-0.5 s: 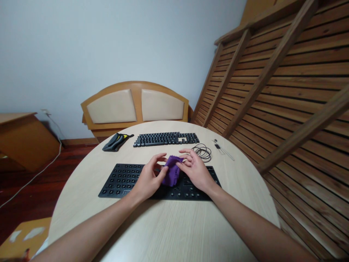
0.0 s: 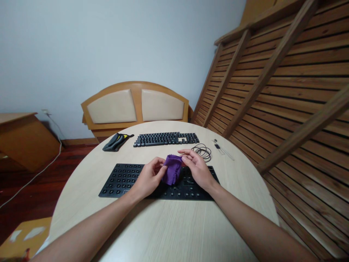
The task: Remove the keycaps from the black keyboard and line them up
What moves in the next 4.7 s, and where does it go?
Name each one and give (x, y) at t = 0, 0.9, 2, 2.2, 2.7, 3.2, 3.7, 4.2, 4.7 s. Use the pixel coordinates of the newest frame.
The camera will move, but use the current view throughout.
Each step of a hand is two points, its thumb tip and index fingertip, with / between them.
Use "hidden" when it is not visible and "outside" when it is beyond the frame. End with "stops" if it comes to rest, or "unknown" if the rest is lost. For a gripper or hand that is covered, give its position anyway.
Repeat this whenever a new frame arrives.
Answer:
purple cleaning cloth: (172, 170) (170, 175) (173, 169) (172, 169) (172, 168) (174, 172) (173, 168) (173, 164) (177, 164)
left hand: (167, 166)/(169, 166) (168, 172)/(170, 167) (170, 168)/(170, 167) (171, 167)/(170, 170) (171, 166)/(171, 161) (169, 167)/(173, 168) (169, 168)/(171, 162) (169, 167)/(164, 165) (175, 175)/(171, 170)
right hand: (180, 157)/(177, 152) (177, 168)/(176, 166) (175, 164)/(178, 152) (175, 164)/(177, 152) (175, 166)/(178, 149) (180, 164)/(176, 156) (174, 170)/(172, 161) (177, 162)/(180, 159) (171, 168)/(172, 162)

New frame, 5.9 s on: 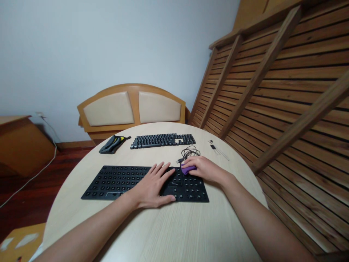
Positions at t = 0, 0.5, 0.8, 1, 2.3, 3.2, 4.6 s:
purple cleaning cloth: (189, 169) (195, 170) (200, 169) (196, 168) (190, 171) (206, 168) (180, 175)
right hand: (189, 173)/(180, 170) (197, 171)/(189, 171) (202, 172)/(196, 170) (197, 171)/(191, 171) (194, 173)/(184, 170) (204, 169)/(197, 166) (183, 172)/(179, 174)

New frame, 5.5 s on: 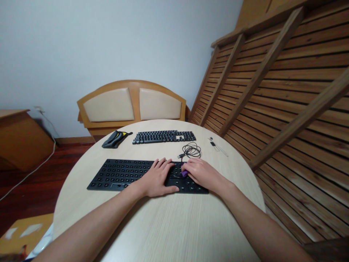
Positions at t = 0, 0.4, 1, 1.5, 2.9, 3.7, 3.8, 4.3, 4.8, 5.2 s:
purple cleaning cloth: (185, 173) (189, 190) (194, 184) (199, 171) (202, 166) (206, 162) (206, 162) (208, 169) (204, 164) (207, 166)
right hand: (188, 172)/(184, 173) (190, 192)/(187, 193) (195, 184)/(189, 182) (199, 172)/(196, 170) (205, 166)/(197, 167) (203, 164)/(197, 162) (203, 163)/(198, 163) (207, 172)/(201, 170) (207, 164)/(199, 163) (207, 168)/(200, 167)

